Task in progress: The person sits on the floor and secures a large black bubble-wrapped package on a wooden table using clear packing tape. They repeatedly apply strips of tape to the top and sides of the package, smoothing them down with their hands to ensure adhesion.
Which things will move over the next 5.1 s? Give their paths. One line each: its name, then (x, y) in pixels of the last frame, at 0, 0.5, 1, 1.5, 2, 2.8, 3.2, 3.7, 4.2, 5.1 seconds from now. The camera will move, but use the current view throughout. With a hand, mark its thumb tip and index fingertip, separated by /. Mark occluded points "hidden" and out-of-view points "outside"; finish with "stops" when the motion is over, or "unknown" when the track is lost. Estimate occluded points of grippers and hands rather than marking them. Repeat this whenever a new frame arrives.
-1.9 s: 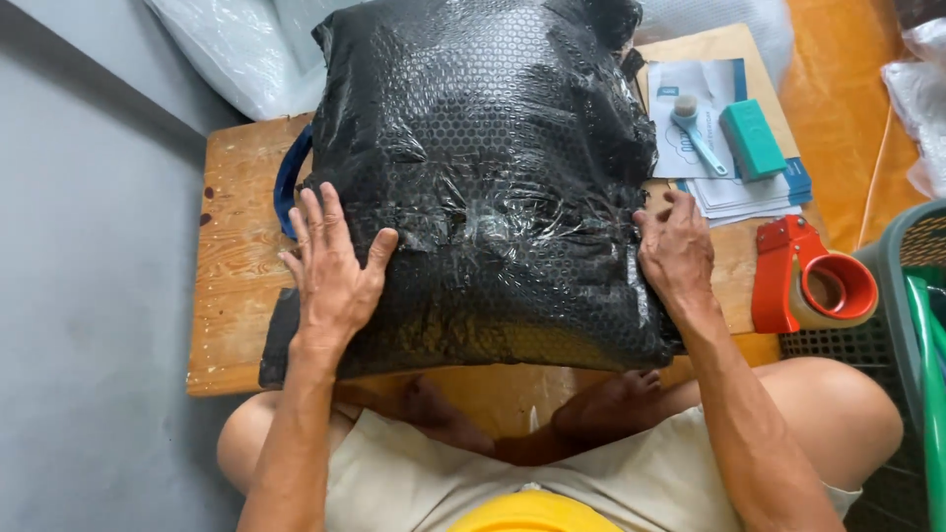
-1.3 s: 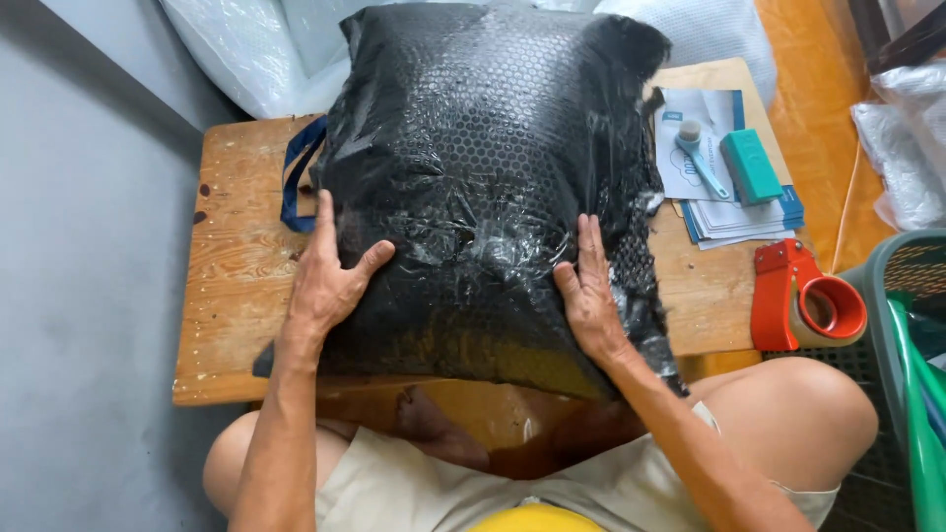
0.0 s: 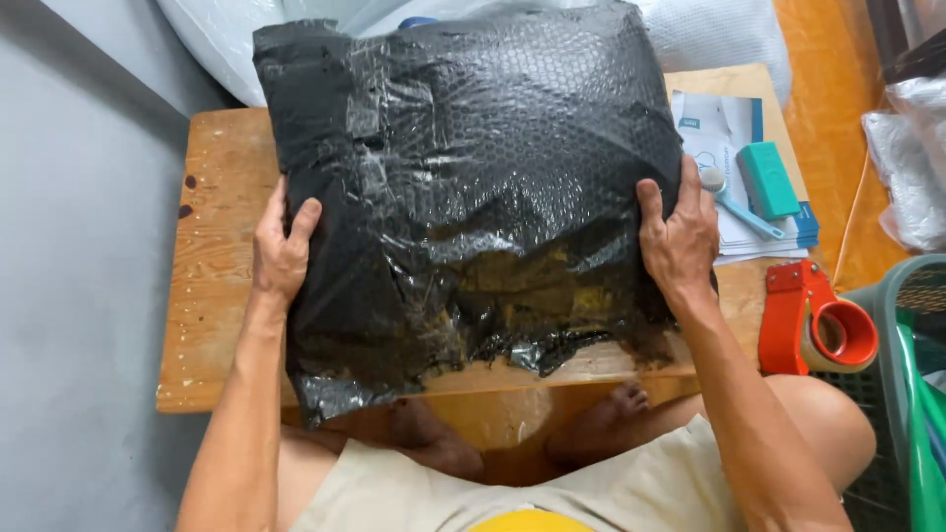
large black bubble-wrapped package: (476, 199) (504, 168) (505, 172) (516, 159) (511, 158) (511, 157) (507, 159) (508, 166) (511, 173) (490, 181)
left hand: (323, 202)/(293, 172) (406, 284)/(344, 201) (430, 294)/(427, 285) (448, 325)/(434, 295) (393, 340)/(331, 338) (376, 356)/(350, 354) (383, 356)/(363, 359) (462, 329)/(419, 312) (585, 280)/(610, 264) (627, 294)/(655, 267)
right hand: (644, 187)/(684, 159) (526, 291)/(526, 270) (520, 284)/(513, 256) (453, 294)/(438, 270) (388, 303)/(394, 295) (348, 301)/(358, 288) (337, 326)/(361, 280) (491, 354)/(496, 325) (590, 342)/(588, 346) (683, 299)/(683, 314)

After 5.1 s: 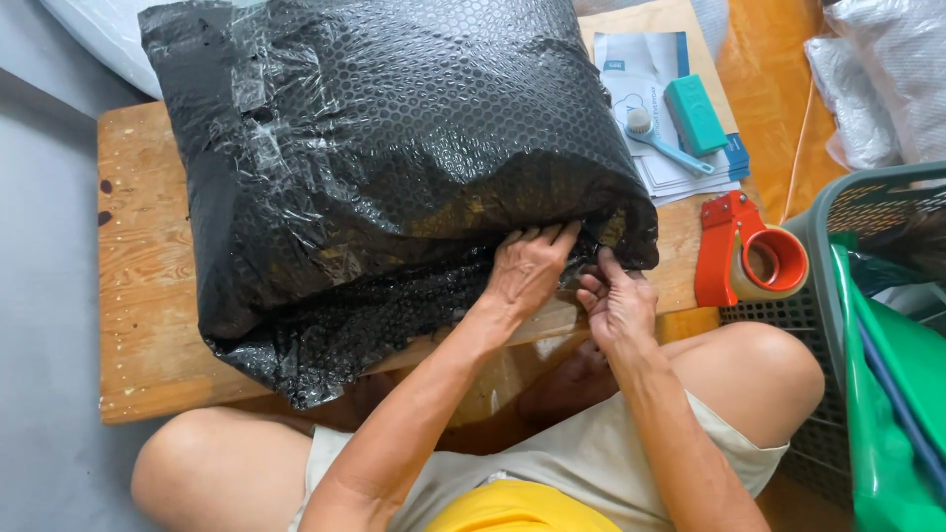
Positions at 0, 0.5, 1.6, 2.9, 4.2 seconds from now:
left hand: (554, 257)/(574, 225) (562, 247)/(586, 218) (578, 250)/(598, 226) (581, 269)/(591, 233) (509, 302)/(495, 278)
right hand: (607, 253)/(612, 267) (588, 261)/(589, 276) (615, 284)/(647, 260) (606, 234)/(619, 231) (444, 265)/(443, 260)

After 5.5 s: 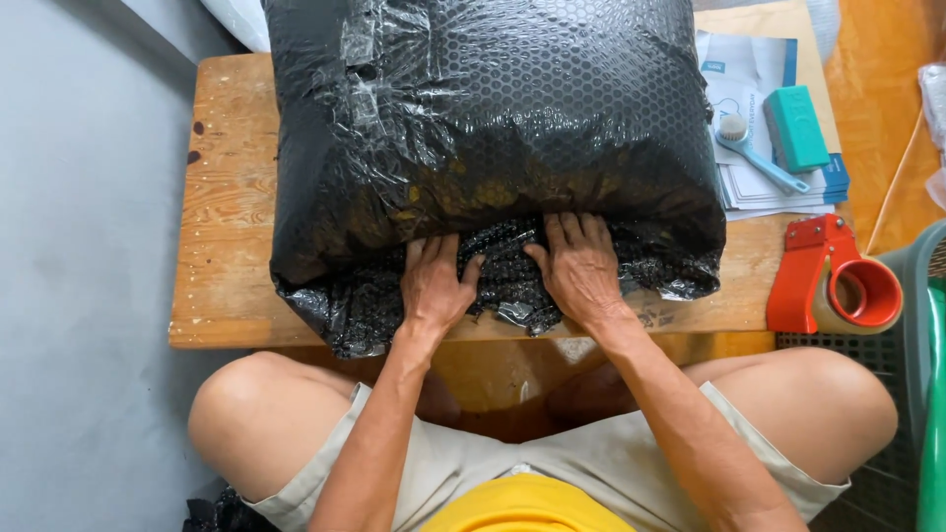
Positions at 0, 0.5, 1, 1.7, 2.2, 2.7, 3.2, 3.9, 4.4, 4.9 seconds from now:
large black bubble-wrapped package: (492, 136) (494, 134) (491, 136) (486, 135) (492, 136) (497, 137) (494, 126) (489, 109) (491, 119) (501, 106)
left hand: (477, 263)/(457, 226) (420, 251)/(390, 230) (386, 251)/(372, 247) (403, 249)/(371, 236) (408, 261)/(380, 252) (359, 296)/(295, 282) (292, 283)/(256, 284) (292, 239)/(280, 252) (530, 199)/(514, 158) (520, 171)/(509, 172)
right hand: (526, 245)/(548, 215) (541, 248)/(568, 218) (559, 243)/(603, 222) (556, 247)/(605, 219) (562, 260)/(600, 236) (526, 328)/(529, 315) (545, 305)/(551, 308) (544, 159)/(547, 159) (540, 167)/(546, 147) (669, 287)/(698, 238)

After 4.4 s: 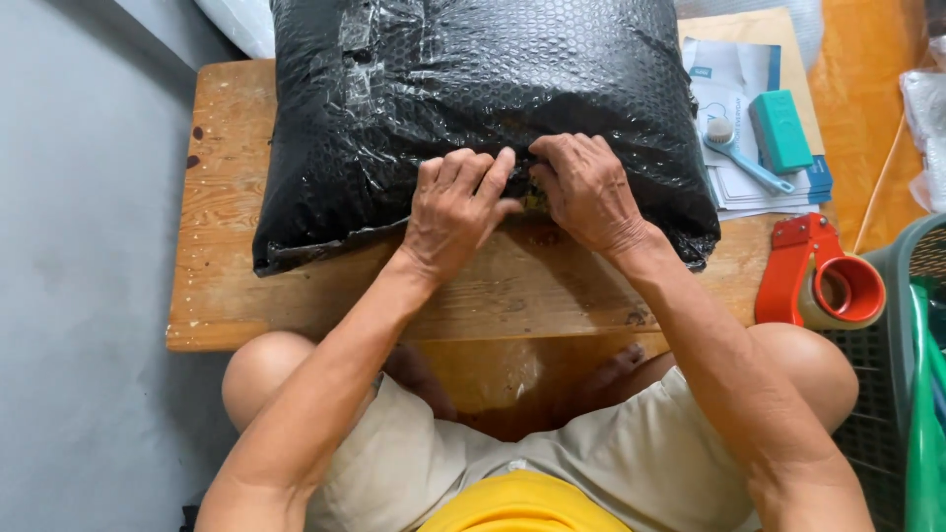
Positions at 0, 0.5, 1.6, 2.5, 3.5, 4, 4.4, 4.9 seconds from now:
large black bubble-wrapped package: (482, 112) (491, 100) (490, 104) (481, 146) stops
red tape dispenser: (816, 276) (816, 276) (816, 276) (811, 265) (585, 394) (571, 397) (570, 415) (578, 419)
left hand: (521, 195)/(505, 155) (512, 169)/(500, 170) (512, 167)/(497, 171) (509, 292)/(505, 299) (561, 324)/(577, 331) (545, 332)/(556, 324) (536, 317)/(544, 305) (570, 362)/(577, 324)
right hand: (531, 164)/(536, 145) (656, 281)/(683, 234) (711, 222)/(734, 199) (761, 274)/(829, 280) (594, 429)/(596, 398) (568, 421)/(572, 407) (564, 438)/(562, 426) (563, 426)/(561, 419)

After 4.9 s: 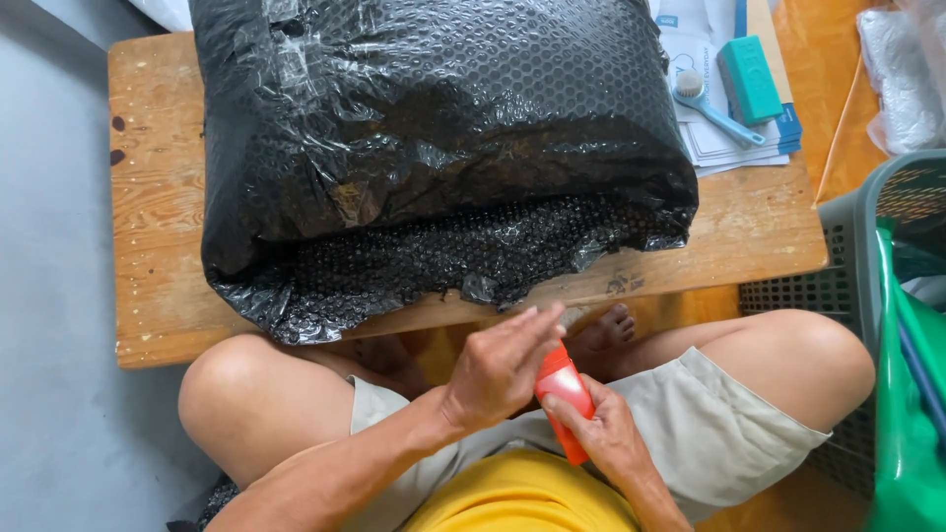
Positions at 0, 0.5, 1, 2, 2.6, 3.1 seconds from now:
red tape dispenser: (565, 399) (616, 365) (764, 231) (741, 231) stops
strip of clear packing tape: (525, 325) (527, 327) (530, 329) (523, 362) (517, 386) (552, 366)
left hand: (551, 343)/(555, 304) (628, 487)/(655, 478) (470, 282)/(508, 241) (467, 301)/(511, 293) (523, 350)/(497, 302) (519, 339)/(527, 308)
right hand: (550, 406)/(548, 398) (610, 379)/(604, 374) (727, 233)/(764, 249) (551, 375)/(545, 371) (543, 400)/(539, 411) (580, 372)/(579, 380)

